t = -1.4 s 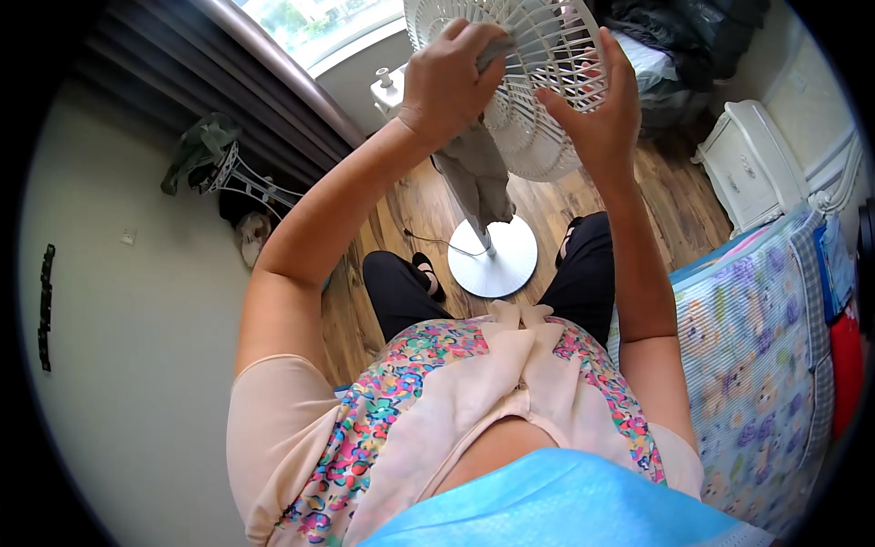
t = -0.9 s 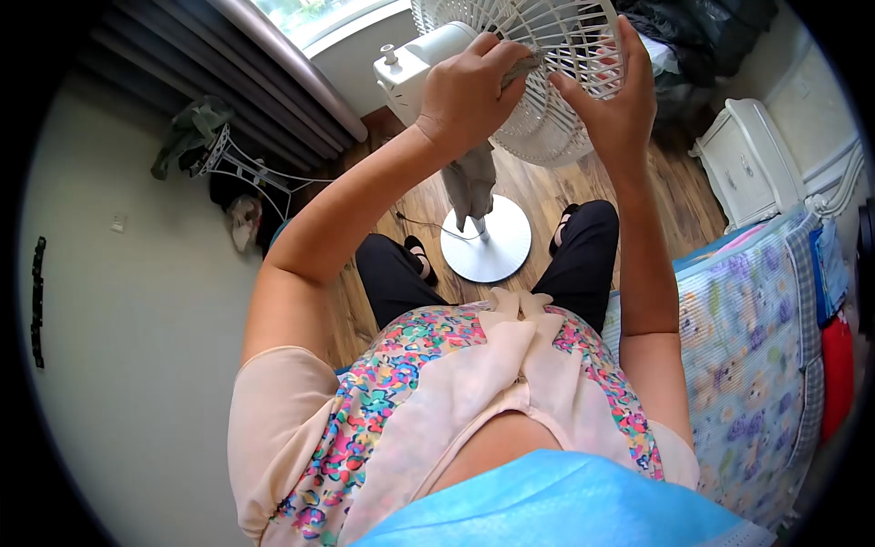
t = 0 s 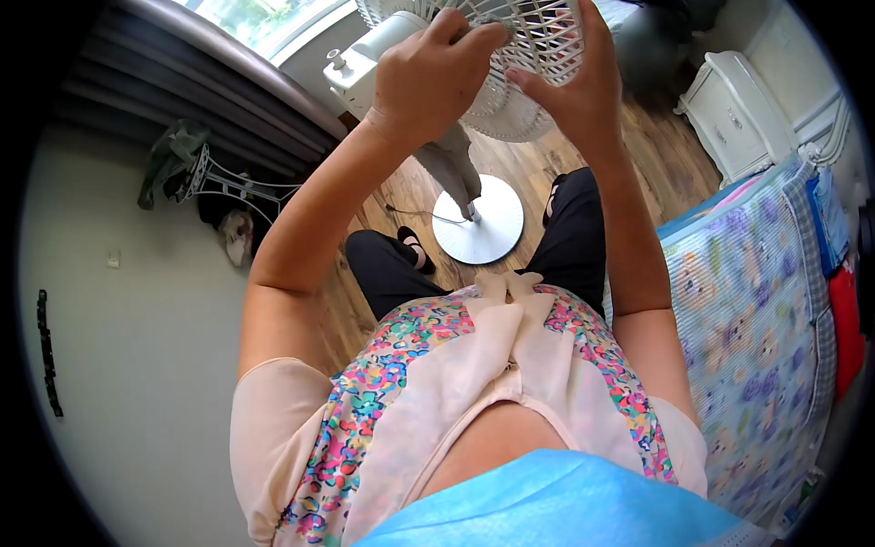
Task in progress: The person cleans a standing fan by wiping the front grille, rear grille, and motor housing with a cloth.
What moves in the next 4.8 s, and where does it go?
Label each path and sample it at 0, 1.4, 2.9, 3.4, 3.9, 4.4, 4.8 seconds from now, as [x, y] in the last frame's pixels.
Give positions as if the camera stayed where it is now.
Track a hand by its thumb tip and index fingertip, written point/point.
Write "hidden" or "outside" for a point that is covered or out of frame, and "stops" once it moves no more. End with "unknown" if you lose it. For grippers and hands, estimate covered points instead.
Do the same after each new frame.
white standing fan: [410, 34] [418, 42] [437, 73] [424, 78] [400, 80] [388, 84] [379, 70]
grey cloth: [448, 153] [469, 162] [485, 204] [414, 158] [476, 160] [437, 36] [439, 170]
left hand: [484, 57]/[503, 34] [496, 72]/[512, 58] [505, 126]/[501, 109] [492, 77]/[483, 61] [463, 49]/[452, 37] [445, 27]/[430, 21] [447, 29]/[435, 27]
right hand: [520, 75]/outside [515, 70]/outside [532, 106]/[576, 54] [526, 107]/[568, 56] [523, 109]/[567, 58] [517, 113]/[563, 62] [517, 116]/[563, 63]

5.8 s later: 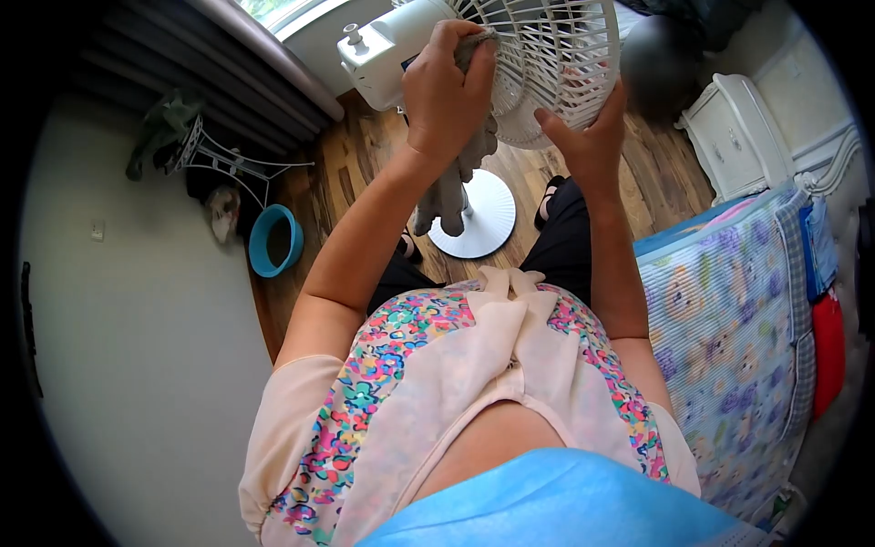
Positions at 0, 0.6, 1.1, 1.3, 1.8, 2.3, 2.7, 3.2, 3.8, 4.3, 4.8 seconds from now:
white standing fan: [431, 30] [433, 28] [426, 35] [425, 33] [431, 41] [419, 54] [419, 50] [447, 55] [429, 53] [437, 56] [432, 72]
grey cloth: [458, 167] [478, 149] [467, 168] [478, 164] [483, 157] [480, 169] [494, 156] [477, 204] [506, 158] [478, 203] [496, 187]
left hand: [494, 43]/[481, 30] [483, 34]/[471, 28] [503, 26]/[490, 22] [481, 32]/[469, 29] [485, 46]/[474, 37] [500, 43]/[487, 37] [491, 47]/[477, 41] [534, 87]/[525, 74] [506, 50]/[494, 46] [526, 68]/[517, 62] [525, 90]/[509, 79]

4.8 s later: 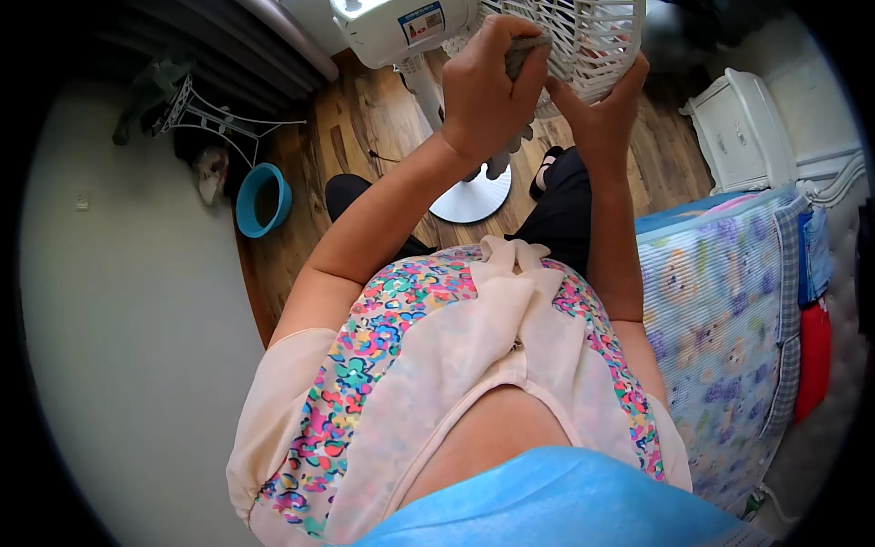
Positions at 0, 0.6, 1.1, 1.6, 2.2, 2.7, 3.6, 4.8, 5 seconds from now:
white standing fan: [444, 25] [448, 18] [456, 11] [437, 32] [437, 32] [446, 60] [464, 42] [471, 15] [474, 20]
grey cloth: [507, 148] [461, 166] [482, 169] [459, 143] [479, 159] [519, 162] [539, 165] [553, 180] [554, 181]
left hand: [547, 50]/[530, 36] [501, 53]/[487, 48] [491, 89]/[484, 79] [435, 96]/[442, 84] [420, 102]/[413, 81] [415, 49]/[382, 28] [434, 37]/[428, 32] [472, 49]/[455, 40] [475, 54]/[460, 44]
right hand: [550, 78]/[606, 41] [556, 78]/[615, 44] [566, 72]/[629, 36] [439, 182]/[471, 106] [479, 172]/[483, 139] [521, 154]/[527, 136] [551, 154]/[552, 139] [579, 166]/[563, 159] [585, 167]/[562, 155]

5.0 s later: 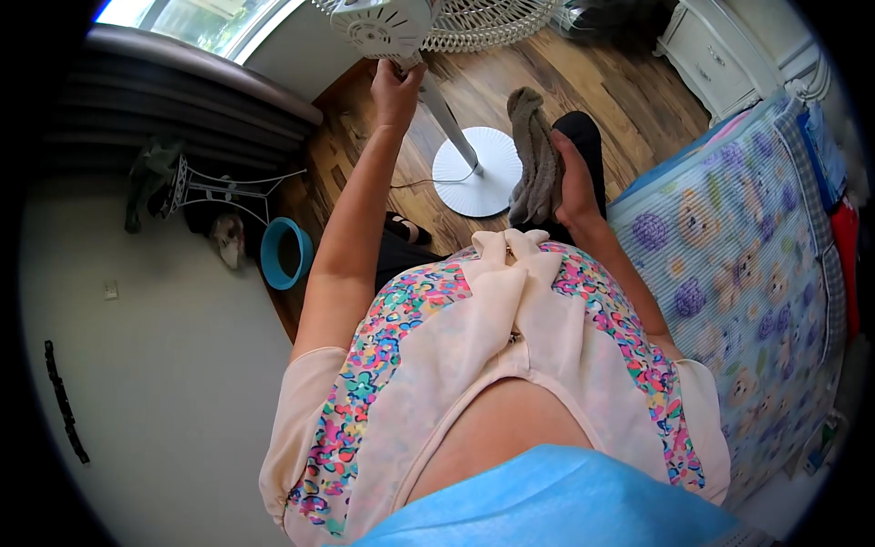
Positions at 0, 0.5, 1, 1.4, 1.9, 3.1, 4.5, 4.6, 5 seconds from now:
white standing fan: [410, 33] [407, 40] [437, 57] [429, 71] [388, 59] [313, 82] [303, 80] [302, 84] [327, 75]
grey cloth: [533, 159] [531, 168] [519, 157] [523, 140] [517, 120] [466, 92] [459, 68] stops
left hand: [423, 63]/[407, 59] [445, 77]/[415, 76] [472, 102]/[441, 93] [445, 120]/[426, 97] [388, 109]/[388, 109] [486, 95]/[451, 44] [455, 60]/[401, 25] [451, 68]/[401, 29] [472, 65]/[431, 16]
right hand: [559, 135]/[534, 131] [545, 150]/[526, 139] [531, 135]/[515, 117] [532, 115]/[520, 116] [521, 88]/[514, 76] [456, 50]/[438, 48] [458, 39]/[440, 41] stops

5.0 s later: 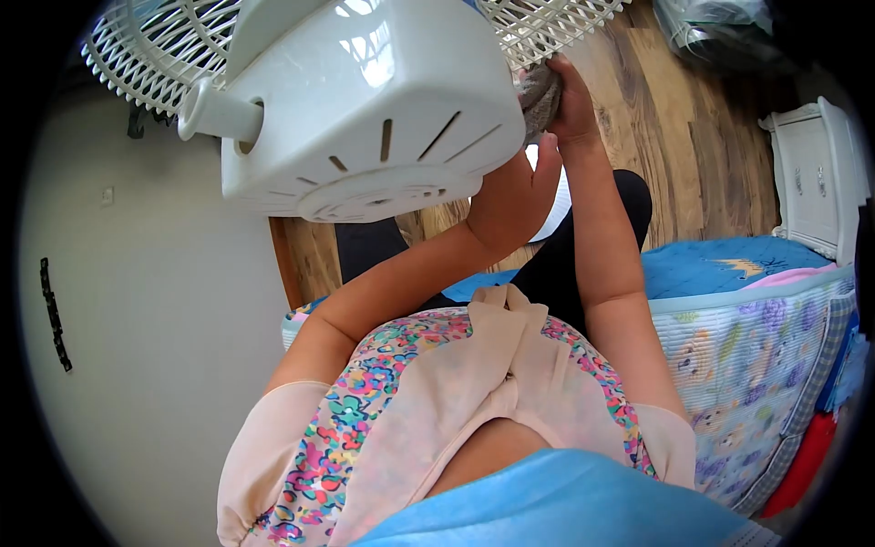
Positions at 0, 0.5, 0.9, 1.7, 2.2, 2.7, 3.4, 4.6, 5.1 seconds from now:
white standing fan: [362, 89] [330, 91] [307, 101] [293, 115] [290, 104] [294, 107] [285, 120] [286, 120] [277, 129]
grey cloth: [537, 96] [542, 96] [535, 102] [543, 94] [554, 96] [554, 100] [517, 104] [505, 116] [509, 121]
left hand: [546, 143]/[513, 63] [540, 132]/[525, 60] [490, 95]/[497, 98] [464, 63]/[482, 67] [541, 123]/[526, 46] [530, 117]/[516, 53] [379, 192]/[385, 180] [387, 106]/[447, 84] [386, 98]/[465, 101]
right hand: [556, 54]/[533, 50] [554, 58]/[531, 43] [558, 59]/[534, 45] [561, 63]/[546, 40] [583, 62]/[553, 34] [583, 67]/[558, 47] [526, 66]/[498, 64] [506, 84]/[492, 64] [515, 92]/[504, 73]

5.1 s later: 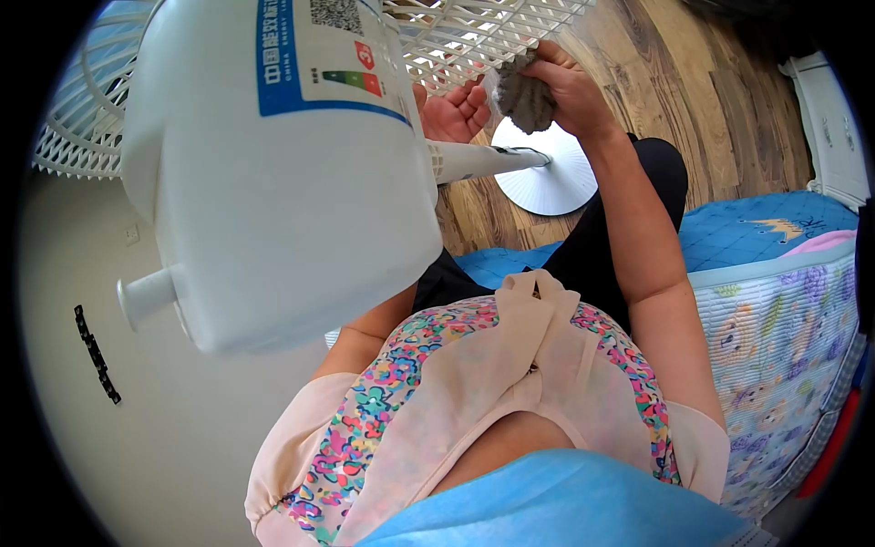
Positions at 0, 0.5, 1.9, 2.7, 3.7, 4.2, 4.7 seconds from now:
white standing fan: [280, 130] [272, 126] [301, 140] [290, 142] [278, 146] [290, 147] [278, 125]
grey cloth: [524, 93] [535, 91] [532, 96] [539, 82] [542, 80] [543, 68] [557, 76]
left hand: [390, 84]/[474, 77] [389, 87]/[471, 70] [427, 78]/[479, 75] [421, 88]/[472, 80] [416, 88]/[468, 81] [415, 87]/[470, 82] [437, 84]/[476, 78]
right hand: [526, 61]/[511, 42] [541, 46]/[519, 29] [542, 65]/[515, 55] [546, 53]/[526, 28] [551, 44]/[526, 17] [544, 42]/[526, 18] [572, 31]/[549, 24]

